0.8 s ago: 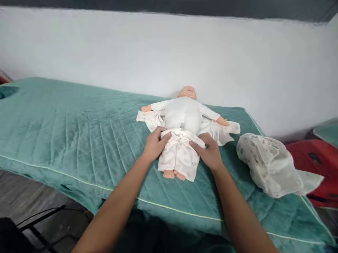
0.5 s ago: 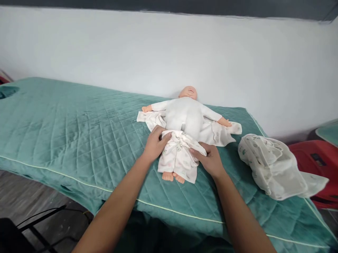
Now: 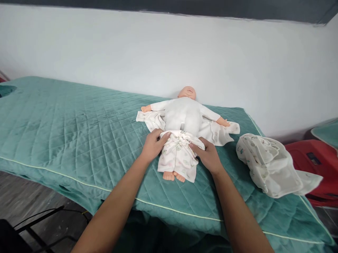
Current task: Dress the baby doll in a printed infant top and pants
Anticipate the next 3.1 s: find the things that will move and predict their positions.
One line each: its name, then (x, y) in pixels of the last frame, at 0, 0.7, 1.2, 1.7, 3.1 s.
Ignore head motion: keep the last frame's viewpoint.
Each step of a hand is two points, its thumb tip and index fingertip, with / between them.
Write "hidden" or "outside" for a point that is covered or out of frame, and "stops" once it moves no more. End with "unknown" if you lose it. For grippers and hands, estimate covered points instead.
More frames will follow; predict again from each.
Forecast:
cream baby pants: (179, 154) (178, 157) (178, 158) (178, 157) (178, 161)
left hand: (169, 133)/(163, 140) (168, 140)/(163, 147) (167, 139)/(163, 147) (167, 140)/(162, 147) (175, 180)/(170, 150)
right hand: (189, 144)/(196, 149) (189, 150)/(193, 156) (188, 153)/(191, 156) (188, 152)/(191, 155) (179, 182)/(186, 163)

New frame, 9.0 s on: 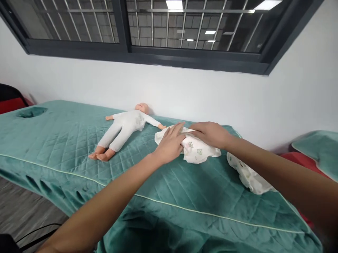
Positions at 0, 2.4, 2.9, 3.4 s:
cream baby top: (182, 137) hidden outside outside
right hand: (192, 130)/(190, 134) (165, 167)/(163, 157) (164, 164)/(162, 154) unknown

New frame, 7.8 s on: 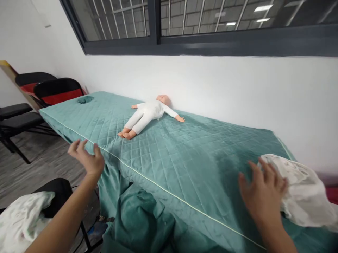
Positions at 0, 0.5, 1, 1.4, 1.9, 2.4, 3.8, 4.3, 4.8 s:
white infant top with teal print: (301, 191) (279, 184) (193, 151) (196, 153) (198, 155) (198, 159) (200, 157) stops
white infant pants with teal print: hidden hidden hidden hidden (196, 141) (197, 144) (289, 196) (280, 187) (285, 186)
left hand: (99, 146)/(87, 141) (194, 144)/(195, 144) (183, 133)/(188, 133) (187, 142)/(188, 134) (191, 140)/(192, 137) (194, 144)/(196, 140) (186, 138)/(185, 139) stops
right hand: (241, 173)/(247, 161) (279, 180)/(283, 182) (201, 144)/(203, 145) (210, 144)/(210, 143) (197, 148)/(199, 139) (194, 155)/(195, 151) (305, 211)/(310, 209) (272, 189)/(288, 178) (291, 202)/(287, 184)

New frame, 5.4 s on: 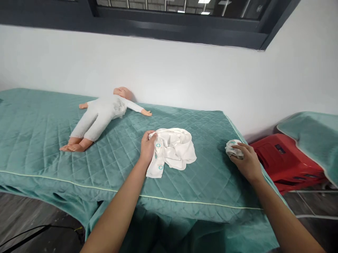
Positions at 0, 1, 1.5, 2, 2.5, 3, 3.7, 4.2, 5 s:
white infant top with teal print: (172, 149) (172, 149) (173, 149) (177, 146) (187, 128) (192, 155) (180, 156) (178, 147) (179, 138)
white infant pants with teal print: (234, 149) (236, 155) (239, 159) (244, 160) stops
left hand: (157, 134)/(156, 133) (158, 134)/(157, 134) (158, 134)/(157, 134) (178, 120)/(176, 122) (146, 97)/(151, 87) (154, 123)/(147, 122) (167, 137)/(165, 132) (167, 130)/(166, 122) (170, 123)/(165, 121)
right hand: (231, 154)/(232, 147) (234, 162)/(236, 150) (245, 155)/(249, 145) (180, 121)/(176, 119) (219, 104)/(209, 103) (228, 127)/(223, 127) (181, 141)/(188, 134) (181, 132)/(191, 124) (180, 125)/(189, 123)

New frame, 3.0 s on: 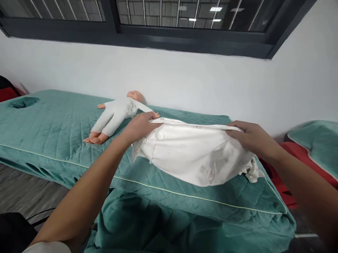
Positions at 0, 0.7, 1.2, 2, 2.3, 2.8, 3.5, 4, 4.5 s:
white infant top with teal print: (193, 152) (183, 155) (182, 147) (183, 139) (182, 139) (183, 137) (182, 138) (184, 138) (186, 137)
left hand: (161, 122)/(155, 121) (172, 137)/(170, 132) (173, 130)/(172, 124) (175, 125)/(171, 122) (175, 128)/(170, 124) (175, 139)/(170, 132) (146, 150)/(151, 140) (147, 140)/(150, 138) (164, 147)/(167, 144)
right hand: (227, 129)/(223, 130) (185, 142)/(191, 135) (185, 134)/(195, 126) (185, 127)/(194, 125) (183, 131)/(191, 127) (183, 146)/(188, 137) (171, 131)/(175, 126) (167, 121)/(170, 117) unknown

